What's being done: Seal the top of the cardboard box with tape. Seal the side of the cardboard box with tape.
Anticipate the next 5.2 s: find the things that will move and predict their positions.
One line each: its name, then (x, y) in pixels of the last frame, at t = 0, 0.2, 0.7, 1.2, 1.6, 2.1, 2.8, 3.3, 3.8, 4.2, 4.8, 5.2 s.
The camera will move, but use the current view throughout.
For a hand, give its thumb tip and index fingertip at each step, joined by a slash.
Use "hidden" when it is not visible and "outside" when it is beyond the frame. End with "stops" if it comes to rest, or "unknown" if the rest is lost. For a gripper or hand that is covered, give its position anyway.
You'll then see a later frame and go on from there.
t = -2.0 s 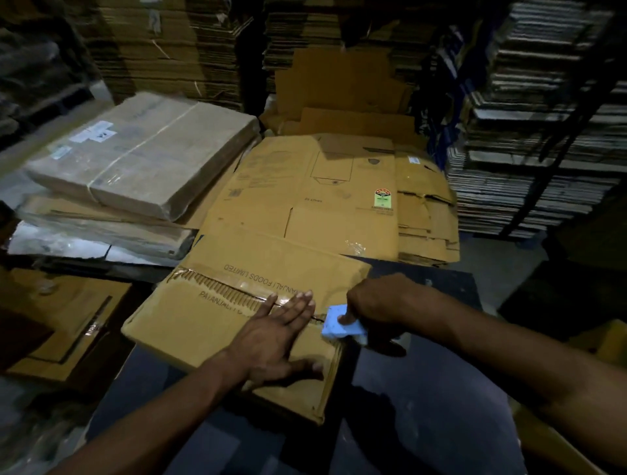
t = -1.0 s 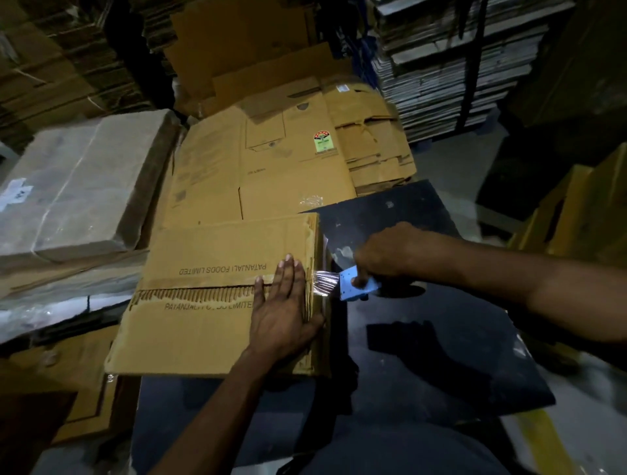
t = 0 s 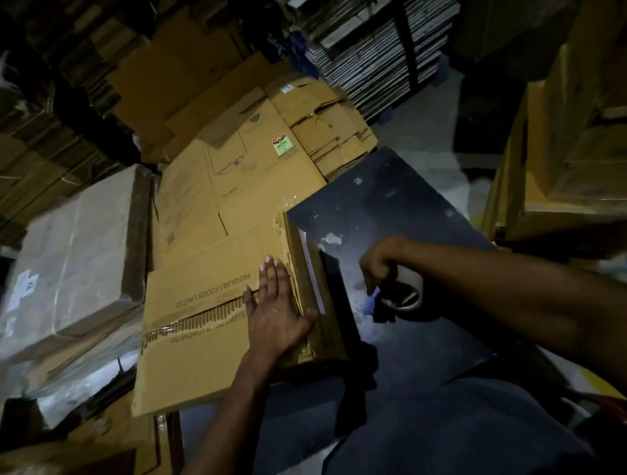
brown printed cardboard box: (227, 313) (232, 312) (232, 313) (229, 310) (237, 261) stops
blue tape dispenser with tape roll: (395, 292) (392, 287) (390, 283) (390, 283) (390, 283) (392, 282) (381, 293) (292, 326) (220, 345) (245, 309) (247, 311) (250, 313)
left hand: (315, 301)/(278, 257) (314, 300)/(277, 257) (315, 307)/(277, 259) (314, 306)/(284, 260) (286, 295)/(271, 272) (277, 308)/(266, 274) (293, 319)/(298, 318) (234, 348)/(267, 340) (196, 354)/(210, 354) (199, 368)/(202, 368) (200, 358)/(214, 372) (215, 350)/(236, 360)
right hand: (384, 282)/(381, 279) (379, 281)/(374, 281) (297, 253)/(303, 237) (311, 267)/(317, 250) (299, 226)/(307, 201) (360, 254)/(369, 255) (371, 286)/(368, 279) (286, 347)/(260, 319) (207, 377)/(185, 352) (246, 323)/(205, 320) (237, 321)/(210, 323) (220, 338)/(234, 310)

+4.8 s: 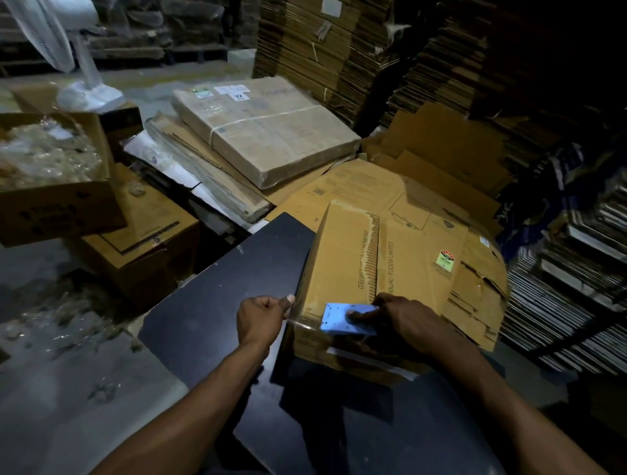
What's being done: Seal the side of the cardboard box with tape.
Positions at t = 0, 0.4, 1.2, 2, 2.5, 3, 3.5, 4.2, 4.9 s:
brown printed cardboard box: (370, 284) (370, 284) (370, 284) (360, 281) (357, 279) (355, 280) (352, 276) (358, 282) (377, 291)
blue tape dispenser with tape roll: (358, 325) (352, 325) (348, 326) (351, 323) (368, 331) (419, 358) (435, 370) (449, 398) (421, 440)
left hand: (292, 292)/(285, 310) (299, 301)/(292, 321) (304, 314)/(305, 293) (282, 294)/(298, 279) (303, 297)/(317, 289) (325, 322)/(335, 299) (361, 338)/(380, 330) (371, 365)/(381, 334) (407, 348)/(414, 338)
right hand: (363, 329)/(346, 302) (347, 320)/(354, 313) (346, 317)/(355, 310) (354, 319)/(368, 314) (374, 324)/(389, 321) (422, 347)/(446, 353) (435, 360)/(455, 367) (451, 389)/(461, 391) (433, 438)/(414, 420)

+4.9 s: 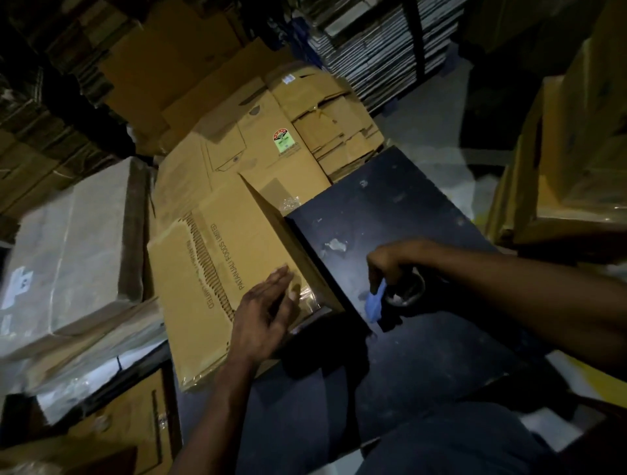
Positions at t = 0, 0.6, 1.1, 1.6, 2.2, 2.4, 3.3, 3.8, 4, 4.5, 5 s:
brown printed cardboard box: (235, 279) (258, 261) (261, 264) (256, 267) (258, 255) (259, 244) (246, 227) (248, 233) (249, 236) (246, 239) (241, 243)
left hand: (292, 287)/(293, 267) (299, 260)/(296, 242) (302, 259)/(297, 240) (301, 260)/(296, 240) (298, 216)/(296, 200) (299, 197)/(293, 177) (302, 177)/(311, 178) (303, 176)/(312, 177) (304, 176)/(309, 172) (302, 179)/(301, 171) (302, 180)/(290, 165)
right hand: (395, 279)/(378, 284) (380, 277)/(354, 256) (361, 289)/(331, 254) (331, 303)/(327, 254) (328, 223)/(327, 205) (321, 206)/(330, 173) (326, 201)/(326, 180) (324, 193)/(314, 190) (309, 169)/(313, 186) (322, 182)/(318, 176) (318, 204)/(327, 169)

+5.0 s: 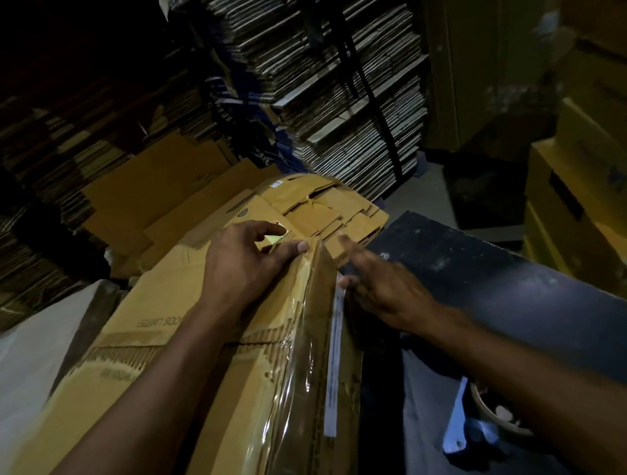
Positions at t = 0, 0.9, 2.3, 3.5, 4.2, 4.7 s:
brown printed cardboard box: (211, 357) (194, 422) (170, 456) (206, 426) (181, 396) (174, 405)
left hand: (306, 236)/(285, 223) outside/(235, 434) outside/(236, 448) outside/(236, 452) outside/(253, 432) (243, 459)/(253, 424)
right hand: (334, 274)/(338, 223) (310, 370)/(292, 290) outside/(257, 364) outside/(259, 379) (278, 444)/(256, 394) (306, 395)/(260, 384)

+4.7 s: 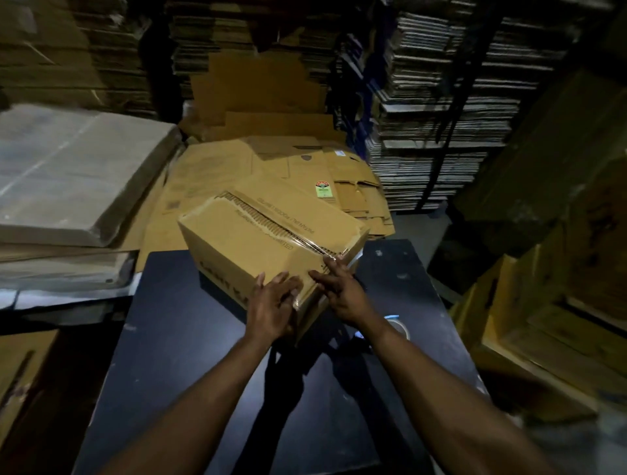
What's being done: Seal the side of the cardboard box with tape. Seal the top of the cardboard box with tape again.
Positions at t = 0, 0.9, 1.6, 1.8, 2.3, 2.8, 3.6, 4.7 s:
brown printed cardboard box: (274, 250) (270, 252) (263, 256) (258, 259) (250, 276) (241, 282) (272, 257) (277, 255)
left hand: (292, 285)/(300, 277) (231, 307)/(235, 285) (283, 319)/(275, 278) (217, 317)/(221, 284) (258, 285)/(237, 271) (267, 318)/(232, 292) (297, 300)/(290, 283) (300, 324)/(292, 282)
right hand: (324, 282)/(311, 266) (318, 284)/(318, 281) (310, 269)/(310, 263) (292, 285)/(293, 281) (313, 291)/(327, 285) (309, 294)/(307, 270) (325, 291)/(324, 267) (386, 331)/(375, 317)

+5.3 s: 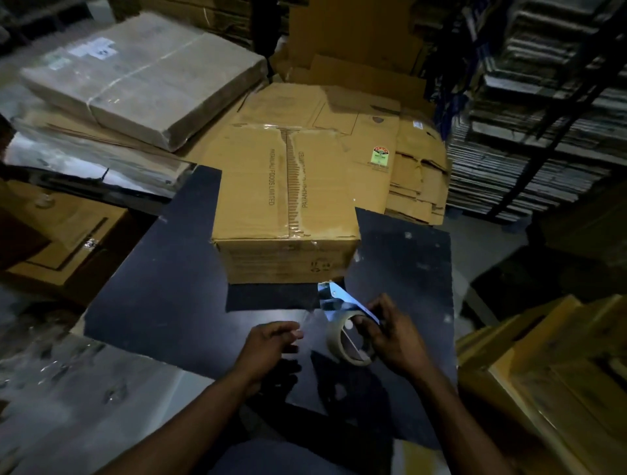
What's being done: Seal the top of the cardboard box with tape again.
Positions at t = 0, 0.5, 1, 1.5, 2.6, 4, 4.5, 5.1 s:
brown printed cardboard box: (287, 199) (287, 199) (287, 199) (287, 199) (287, 199) (272, 192) (269, 191) (282, 191)
blue tape dispenser with tape roll: (350, 323) (219, 296) (219, 264) (230, 252) (218, 223) (195, 230) (196, 227) (260, 224)
left hand: (299, 329)/(301, 324) (227, 283)/(235, 271) (224, 241)/(248, 249) (244, 230)/(248, 237) (206, 228)/(194, 241) (215, 253)/(203, 229) (240, 266)/(219, 219) (246, 260)/(234, 222)
right hand: (359, 312)/(369, 314) (270, 283)/(277, 264) (278, 260)/(265, 219) (276, 256)/(270, 213) (257, 228)/(249, 217) (261, 234)/(233, 221) (246, 232)/(237, 225) (283, 226)/(302, 218)

